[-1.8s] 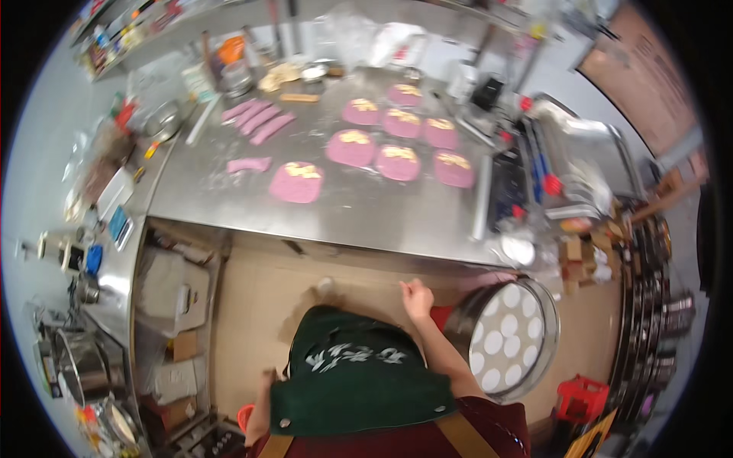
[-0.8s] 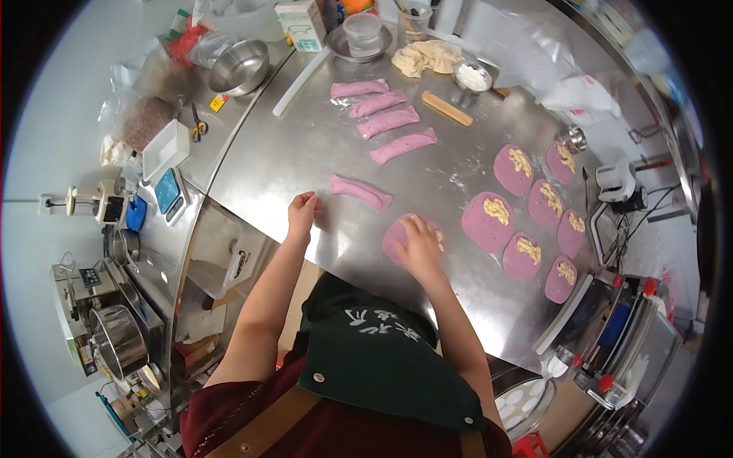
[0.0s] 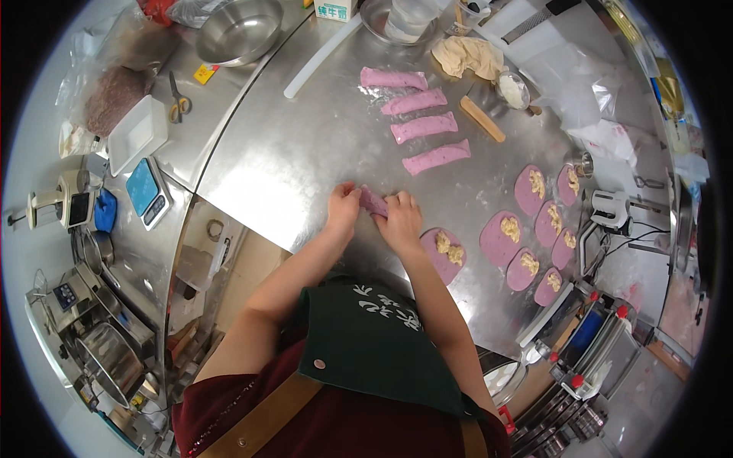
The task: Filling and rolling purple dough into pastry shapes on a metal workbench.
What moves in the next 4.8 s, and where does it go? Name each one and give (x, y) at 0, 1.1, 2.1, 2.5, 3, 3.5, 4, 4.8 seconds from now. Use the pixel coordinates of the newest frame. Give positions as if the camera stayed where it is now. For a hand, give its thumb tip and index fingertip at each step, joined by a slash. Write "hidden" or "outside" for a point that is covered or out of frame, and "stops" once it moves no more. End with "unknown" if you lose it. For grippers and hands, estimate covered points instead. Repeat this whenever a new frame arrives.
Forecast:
purple dough roll: (374, 203) (378, 224) (374, 226) (372, 231) (369, 233) (401, 231) (412, 211) (393, 228)
left hand: (359, 190)/(356, 183) (372, 193)/(379, 193) (372, 192)/(383, 192) (377, 201)/(388, 200) (376, 203)/(390, 197) (372, 221)/(389, 208) (391, 216)/(400, 207) (385, 209)/(394, 208)
right hand: (378, 216)/(387, 200) (372, 220)/(366, 215) (365, 229)/(363, 220) (363, 235)/(361, 225) (359, 238)/(358, 226) (419, 208)/(397, 218) (430, 203)/(426, 190) (372, 236)/(386, 213)

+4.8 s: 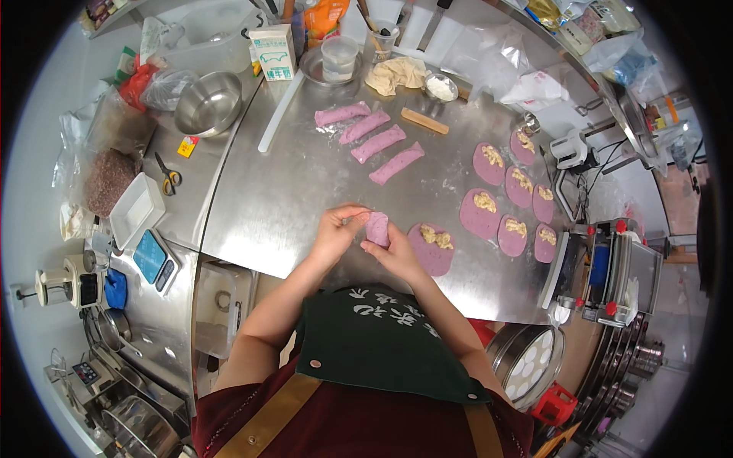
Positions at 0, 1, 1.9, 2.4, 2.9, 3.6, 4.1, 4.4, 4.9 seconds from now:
purple dough roll: (377, 230) (370, 240) (372, 234) (381, 228) (347, 207) (318, 148) stops
left hand: (365, 217)/(373, 214) (372, 230)/(380, 220) (370, 218)/(378, 209) (377, 256)/(373, 233) (328, 217)/(329, 203) (291, 168)/(290, 154) (348, 250)/(348, 245) (366, 264)/(366, 258) (375, 235)/(375, 228)
right hand: (363, 245)/(369, 223) (355, 255)/(363, 235) (355, 249)/(360, 234) (381, 222)/(378, 216) (360, 202)/(357, 204) (390, 226)/(386, 224) (464, 279)/(460, 276) (463, 287)/(461, 283) (452, 272)/(452, 267)

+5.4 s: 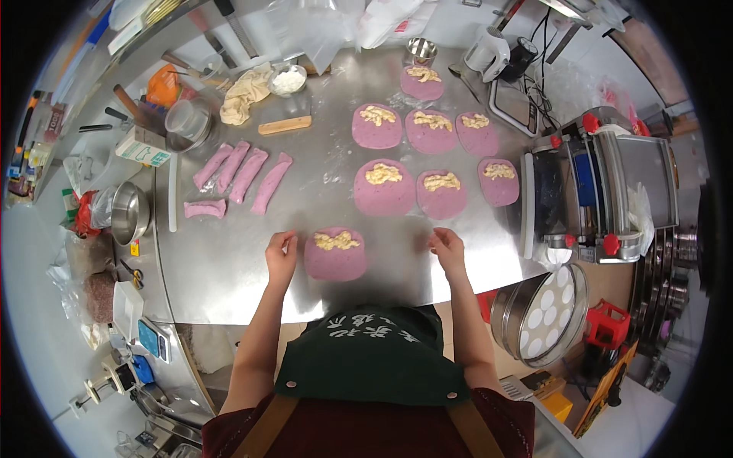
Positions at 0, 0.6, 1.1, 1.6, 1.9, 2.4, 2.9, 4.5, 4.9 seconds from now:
purple dough with yellow filling: (421, 81) (421, 81) (421, 81) (419, 86) (417, 87) (416, 86) (416, 94) stops
left hand: (293, 238)/(292, 232) (376, 160)/(375, 152) (390, 94)/(383, 89) (399, 96)/(394, 96) (403, 95)/(397, 96) (401, 91)/(399, 92) (398, 73)/(396, 70) (409, 78)/(408, 80) (406, 82)/(407, 79)
right hand: (430, 235)/(431, 231) (456, 138)/(453, 136) (439, 99)/(439, 98) (430, 95)/(430, 99) (428, 99)/(429, 102) (433, 95)/(431, 97) (436, 77)/(434, 75) (425, 80)/(424, 81) (422, 84)/(421, 81)

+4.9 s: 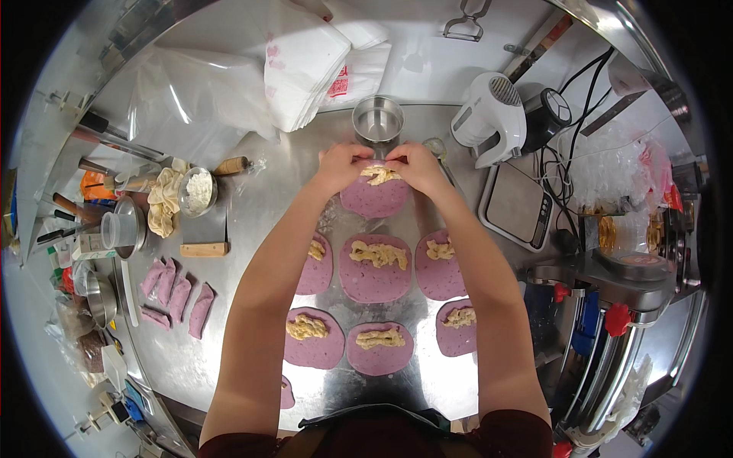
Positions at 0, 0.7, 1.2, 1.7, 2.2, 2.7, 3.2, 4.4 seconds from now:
left hand: (365, 163)/(369, 156) (370, 168)/(377, 162) (366, 169)/(373, 164) (366, 170)/(373, 164) (367, 173)/(373, 165) (367, 183)/(378, 170) (368, 183)/(378, 167) (384, 194)/(373, 154)
right hand: (388, 165)/(389, 158) (388, 172)/(389, 165) (390, 173)/(391, 164) (389, 174)/(389, 166) (393, 177)/(393, 173) (397, 191)/(393, 184) (392, 190)/(393, 187) (390, 182)/(387, 173)

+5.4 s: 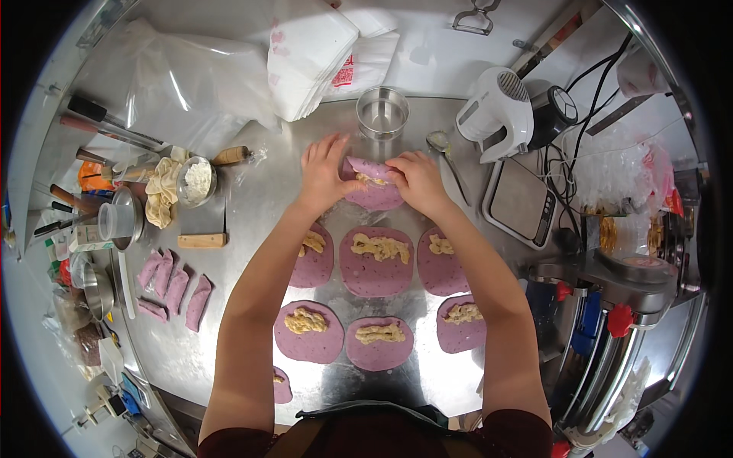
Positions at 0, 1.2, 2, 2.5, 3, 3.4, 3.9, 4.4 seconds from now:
left hand: (363, 188)/(347, 137) (339, 151)/(345, 125) (367, 182)/(375, 162) (361, 189)/(374, 171) (362, 190)/(371, 173) (365, 191)/(373, 171) (366, 199)/(373, 176) (364, 206)/(373, 185)
right hand: (392, 175)/(389, 166) (391, 175)/(388, 165) (386, 187)/(388, 169) (392, 194)/(386, 178) (389, 194)/(386, 177) (390, 193)/(392, 176) (386, 199)/(391, 182) (385, 206)/(389, 187)

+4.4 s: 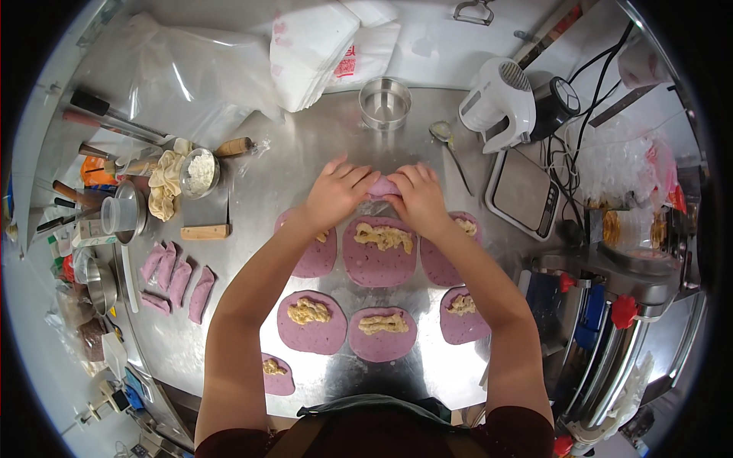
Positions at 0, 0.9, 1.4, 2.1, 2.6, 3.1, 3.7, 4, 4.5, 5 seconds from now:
purple dough with yellow filling: (381, 187) (381, 193) (374, 194) (380, 200) (296, 270) (247, 321) (236, 323) (236, 323) (237, 319) (246, 312)
left hand: (367, 196)/(377, 175) (374, 202)/(382, 177) (361, 189)/(367, 181) (364, 210)/(367, 192) (295, 303)/(291, 261) (250, 336)/(247, 315) (229, 342)/(220, 334) (219, 333)/(192, 327) (226, 326)/(228, 325) (245, 327)/(239, 314)
right hand: (389, 196)/(392, 177) (389, 201)/(390, 185) (386, 205)/(388, 186) (389, 212)/(390, 189) (317, 280)/(308, 241) (261, 328)/(252, 307) (264, 335)/(264, 320) (268, 349)/(268, 341) (239, 322)/(234, 310) (250, 322)/(243, 307)

